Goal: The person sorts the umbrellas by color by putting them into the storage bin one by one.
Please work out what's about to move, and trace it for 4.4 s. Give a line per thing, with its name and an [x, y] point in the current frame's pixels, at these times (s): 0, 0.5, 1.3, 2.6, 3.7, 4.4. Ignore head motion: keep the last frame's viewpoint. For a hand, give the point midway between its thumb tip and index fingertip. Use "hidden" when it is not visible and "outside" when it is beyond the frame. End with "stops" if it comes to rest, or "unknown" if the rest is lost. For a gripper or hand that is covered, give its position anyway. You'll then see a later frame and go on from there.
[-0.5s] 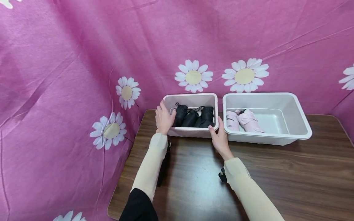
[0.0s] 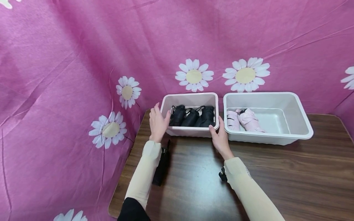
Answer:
black folded umbrella: [161, 167] [161, 167] [162, 167] [162, 167] [167, 157] [167, 141]
left hand: [166, 107] [163, 124] [168, 157] [165, 162] [172, 152] [172, 135]

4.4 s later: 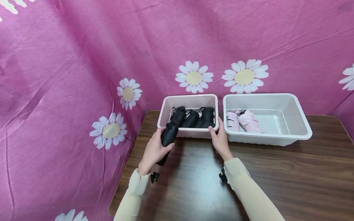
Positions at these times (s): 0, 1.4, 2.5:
black folded umbrella: [167, 142] [181, 106] [194, 116]
left hand: [172, 136] [185, 100] [188, 99]

